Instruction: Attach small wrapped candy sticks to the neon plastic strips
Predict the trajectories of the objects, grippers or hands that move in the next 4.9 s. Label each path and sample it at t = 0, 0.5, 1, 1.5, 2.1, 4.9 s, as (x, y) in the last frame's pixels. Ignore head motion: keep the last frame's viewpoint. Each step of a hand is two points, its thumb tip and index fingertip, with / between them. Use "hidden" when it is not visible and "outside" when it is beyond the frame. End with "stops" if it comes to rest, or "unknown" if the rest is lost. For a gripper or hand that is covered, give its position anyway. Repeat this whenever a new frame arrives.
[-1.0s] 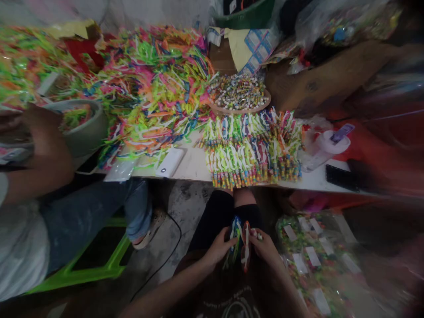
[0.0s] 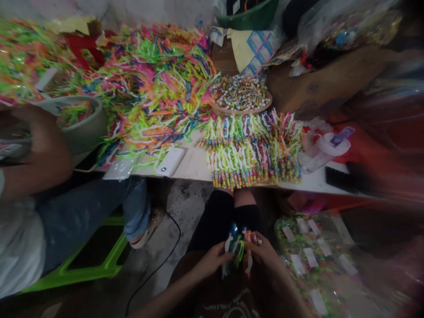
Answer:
bundle of neon plastic strips: (237, 246) (230, 239) (228, 236) (224, 237) (211, 240) (208, 233)
small handful of wrapped candy sticks: (256, 239) (254, 233) (243, 229) (239, 228) (232, 239) (239, 231)
left hand: (236, 253)/(237, 248) (234, 238)/(231, 237) (239, 242)/(235, 230) (230, 229)/(231, 227) (222, 235)/(219, 231) (218, 225)/(215, 225)
right hand: (243, 241)/(248, 242) (242, 230)/(248, 233) (231, 225)/(237, 228) (228, 225)/(231, 232) (229, 242)/(229, 236) (236, 231)/(234, 228)

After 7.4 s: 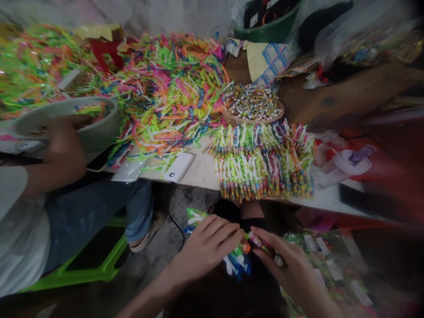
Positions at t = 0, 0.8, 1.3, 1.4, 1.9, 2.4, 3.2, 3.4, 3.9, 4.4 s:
bundle of neon plastic strips: (219, 243) (219, 248) (223, 253) (223, 254) (224, 263) (214, 255) (219, 240) (221, 237) (217, 242) (217, 244)
small handful of wrapped candy sticks: (268, 250) (274, 260) (272, 265) (274, 263) hidden hidden (279, 216) (266, 231) (267, 240) (264, 245)
left hand: (235, 242)/(242, 234) (235, 244)/(245, 238) (238, 251)/(246, 245) (239, 252)/(247, 246) (240, 282)/(250, 271) (227, 255)/(234, 253) unknown
right hand: (258, 251)/(250, 230) (262, 260)/(250, 241) (260, 264)/(248, 245) (261, 261)/(250, 249) (256, 279)/(247, 282) (270, 232)/(269, 238) (267, 214)/(265, 211) (255, 231)/(254, 227) (255, 241)/(250, 230) (252, 245)/(245, 239)

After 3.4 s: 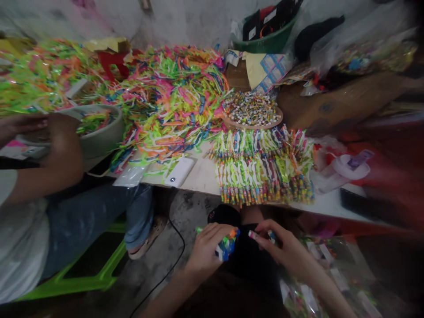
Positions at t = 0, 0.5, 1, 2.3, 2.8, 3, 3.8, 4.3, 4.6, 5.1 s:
bundle of neon plastic strips: (221, 242) (217, 248) (217, 250) (223, 265) (220, 249) (218, 243) (216, 244) (216, 250) (216, 249) (217, 241)
small handful of wrapped candy sticks: (266, 237) (267, 246) (264, 251) hidden (257, 213) (255, 232) (257, 241) (257, 253) (257, 251) (278, 198)
left hand: (231, 241)/(236, 233) (231, 246)/(240, 233) (231, 244)/(240, 240) (236, 262)/(230, 259) (228, 244)/(228, 243) (225, 240)/(229, 232) (229, 238)/(236, 236) (231, 250)/(237, 253) (231, 249)/(238, 250) (230, 240)/(224, 241)
right hand: (255, 236)/(255, 233) (255, 246)/(250, 235) (252, 251)/(245, 245) (256, 192)/(254, 199) (252, 212)/(248, 206) (250, 237)/(244, 225) (248, 244)/(249, 244) (247, 258)/(236, 256) (246, 255)/(241, 258) (268, 192)/(264, 198)

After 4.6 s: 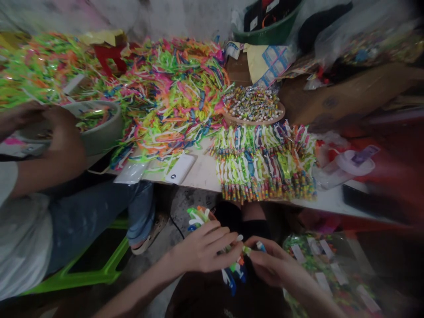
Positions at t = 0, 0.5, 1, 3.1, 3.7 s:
bundle of neon plastic strips: (218, 246) (219, 238) (222, 228) (215, 247) (222, 254)
small handful of wrapped candy sticks: (259, 247) (281, 195) (257, 207) hidden hidden
left hand: (233, 245)/(240, 246) (232, 236)/(225, 237) (232, 221)/(230, 220) (237, 255)/(245, 253) (242, 255)/(253, 252)
right hand: (248, 251)/(243, 254) (270, 188)/(265, 194) (254, 209)/(252, 207) unknown

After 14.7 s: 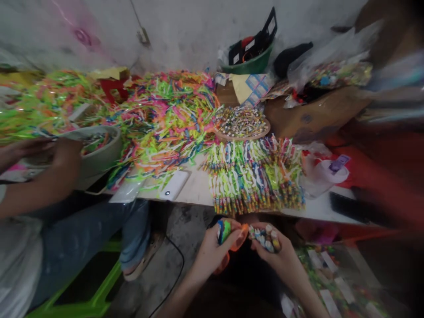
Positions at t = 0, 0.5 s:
bundle of neon plastic strips: (229, 237) (222, 243)
left hand: (239, 231)/(238, 227) (231, 242)/(241, 235)

